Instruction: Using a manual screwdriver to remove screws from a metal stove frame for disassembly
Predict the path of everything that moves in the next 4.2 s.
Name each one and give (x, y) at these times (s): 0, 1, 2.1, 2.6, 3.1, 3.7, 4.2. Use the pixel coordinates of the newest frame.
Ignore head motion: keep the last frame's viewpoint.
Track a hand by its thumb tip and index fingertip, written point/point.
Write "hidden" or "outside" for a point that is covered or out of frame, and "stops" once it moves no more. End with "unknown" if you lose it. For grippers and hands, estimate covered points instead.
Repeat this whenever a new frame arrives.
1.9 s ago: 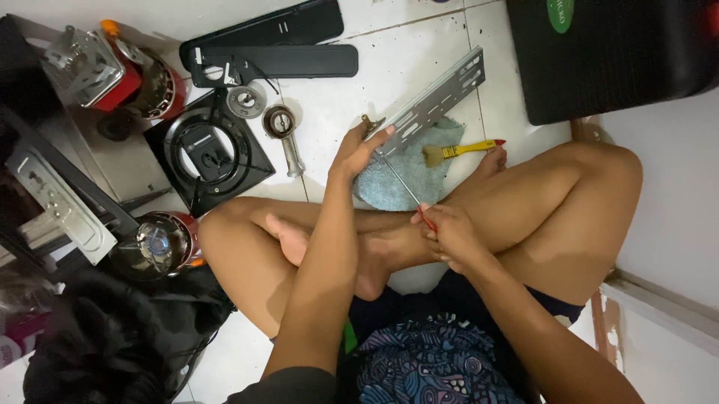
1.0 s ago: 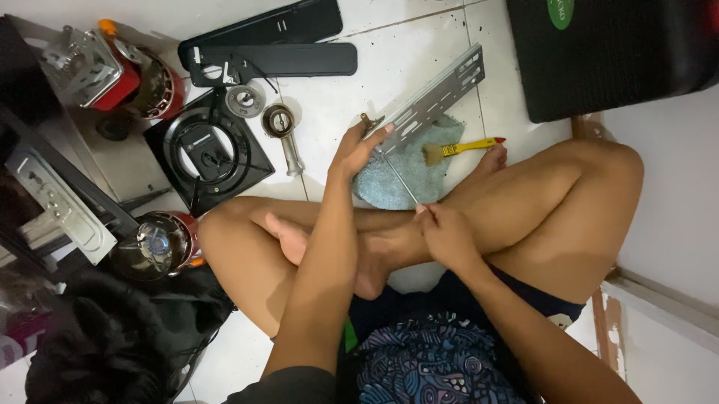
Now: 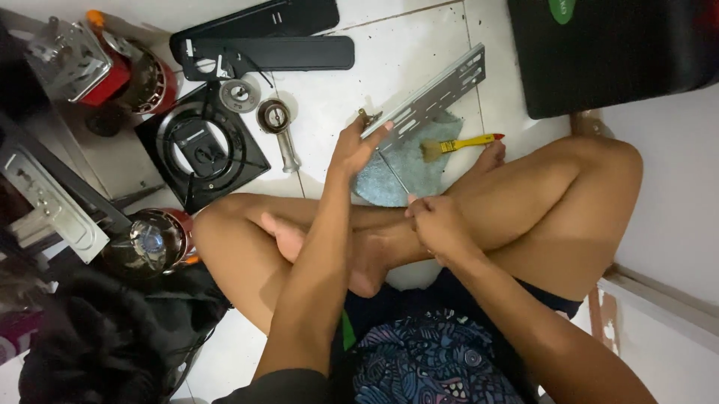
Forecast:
long slotted metal stove plate: (428, 99) (422, 91) (417, 90) (424, 86) (427, 82) (425, 84) (430, 90)
right hand: (415, 202)/(403, 213) (405, 198)/(413, 209) (410, 200)/(423, 192) (424, 190)/(416, 207) (421, 193)/(415, 210) (417, 201)/(412, 215) (415, 199)/(412, 212)

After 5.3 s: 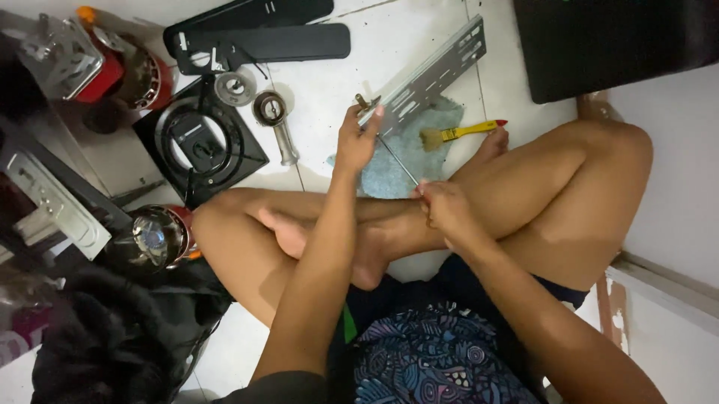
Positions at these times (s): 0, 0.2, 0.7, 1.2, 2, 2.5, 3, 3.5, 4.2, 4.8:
long slotted metal stove plate: (427, 77) (426, 76) (430, 75) (427, 76) (414, 68) (424, 64) (427, 63) (418, 56) (411, 62) (401, 66)
red-handled screwdriver: (417, 184) (414, 187) (412, 183) (405, 181) (413, 188) (456, 108) (437, 82) (433, 76) (427, 154) (428, 181)
left hand: (382, 108)/(370, 110) (384, 109)/(372, 110) (382, 108)/(372, 110) (380, 106)/(371, 108) (365, 97)/(367, 103) (365, 99)/(371, 116) (370, 103)/(378, 115) (364, 104)/(373, 107) (386, 119)/(381, 117) (384, 120)/(374, 124)
right hand: (420, 185)/(415, 196) (420, 188)/(406, 200) (438, 190)/(409, 196) (409, 185)/(408, 206) (417, 196)/(420, 207) (456, 127)/(445, 146) (442, 110)/(426, 100) (437, 102)/(421, 122) (429, 166)/(435, 177) (439, 196)/(438, 200)

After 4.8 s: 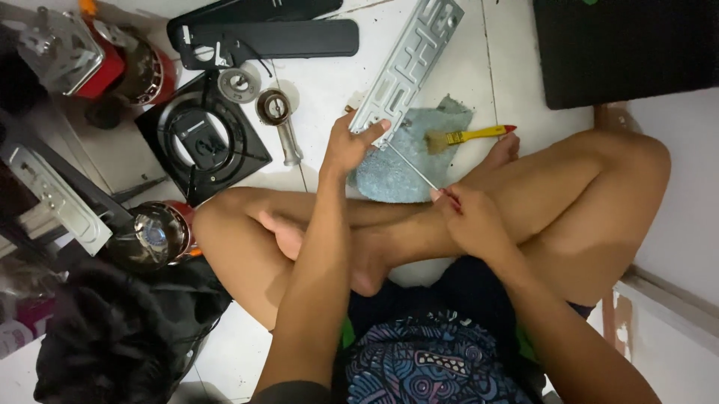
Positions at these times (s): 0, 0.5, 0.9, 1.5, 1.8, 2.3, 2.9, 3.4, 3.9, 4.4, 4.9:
long slotted metal stove plate: (409, 67) (413, 67) (414, 68) (421, 75) (422, 76) (432, 75) (427, 71) (425, 71) (428, 76) (428, 76) (433, 79)
red-handled screwdriver: (433, 186) (424, 188) (424, 188) (426, 185) (423, 188) (423, 186) (421, 180) (421, 178) (422, 185) (417, 186) (424, 186)
left hand: (389, 122)/(379, 126) (380, 124)/(376, 122) (384, 131)/(380, 125) (389, 131)/(382, 116) (390, 131)/(384, 118) stops
right hand: (443, 202)/(442, 206) (431, 202)/(433, 210) (426, 198)/(434, 214) (427, 195)/(438, 207) (419, 193)/(433, 206) (445, 185)/(421, 196) (423, 183)/(425, 204) (427, 181)/(429, 204) (419, 186)/(429, 196) (428, 195)/(434, 187) (429, 195)/(431, 198)

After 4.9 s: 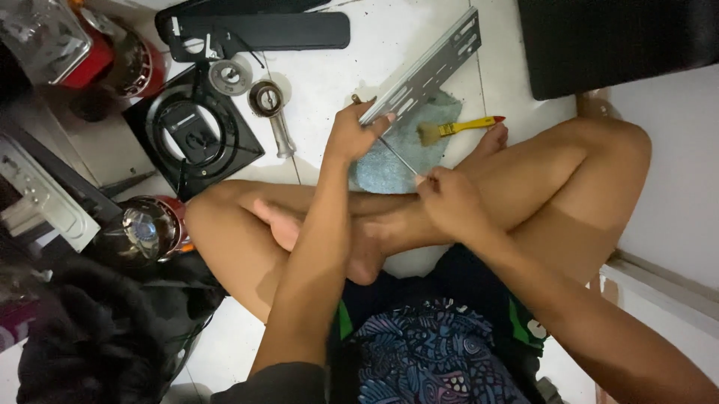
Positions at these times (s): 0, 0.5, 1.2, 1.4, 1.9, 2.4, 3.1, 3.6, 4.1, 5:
long slotted metal stove plate: (425, 72) (424, 71) (418, 63) (415, 55) (407, 51) (407, 52) (413, 57) stops
red-handled screwdriver: (418, 176) (410, 181) (412, 179) (408, 172) (407, 165) (408, 165) (406, 165) (410, 161) (410, 164) (415, 167)
left hand: (386, 119)/(381, 109) (387, 117)/(384, 122) (381, 101)/(376, 116) (378, 99)/(374, 110) (372, 95)/(368, 102) (371, 95)/(368, 99) (374, 100)/(373, 102) (377, 101)/(373, 98) stops
right hand: (423, 185)/(425, 189) (425, 175)/(406, 189) (418, 180)/(410, 194) (415, 174)/(406, 192) (415, 165)/(404, 182) (416, 167)/(405, 183) (406, 168)/(418, 179) (414, 171)/(417, 173) (418, 165)/(411, 163) (423, 161)/(421, 169)

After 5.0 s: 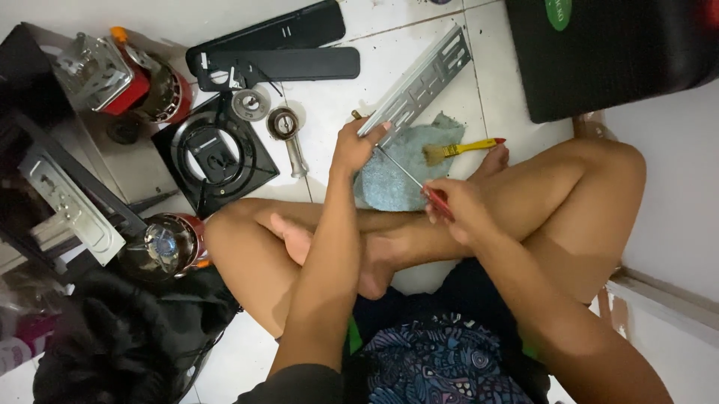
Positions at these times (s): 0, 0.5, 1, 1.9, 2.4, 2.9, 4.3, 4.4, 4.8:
red-handled screwdriver: (421, 186) (419, 188) (422, 184) (420, 180) (416, 184) (419, 187) (431, 187) (431, 186) (440, 157)
right hand: (429, 180)/(428, 188) (421, 184)/(418, 205) (417, 184)/(433, 187) (414, 184)/(430, 186) (411, 191)/(430, 196) (417, 195)/(432, 193) (431, 198)/(442, 193) (433, 196)/(444, 191) (420, 182)/(433, 184)

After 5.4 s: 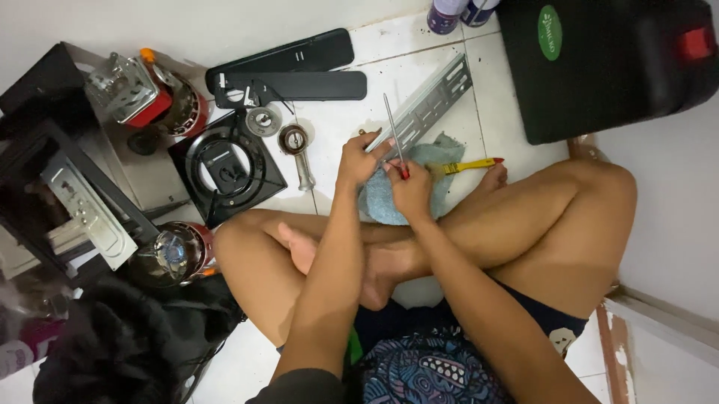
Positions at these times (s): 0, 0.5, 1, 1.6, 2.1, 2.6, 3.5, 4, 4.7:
red-handled screwdriver: (400, 155) (398, 152) (398, 151) (402, 152) (402, 150) (399, 151) (401, 151) (402, 149) (430, 152)
right hand: (388, 168)/(390, 169) (390, 167)/(390, 165) (389, 166)/(390, 165) (389, 164)/(393, 174) (387, 166)/(390, 166) (388, 167)/(388, 169) (387, 164)/(390, 168) (388, 167)/(391, 166) (409, 156)/(419, 164)

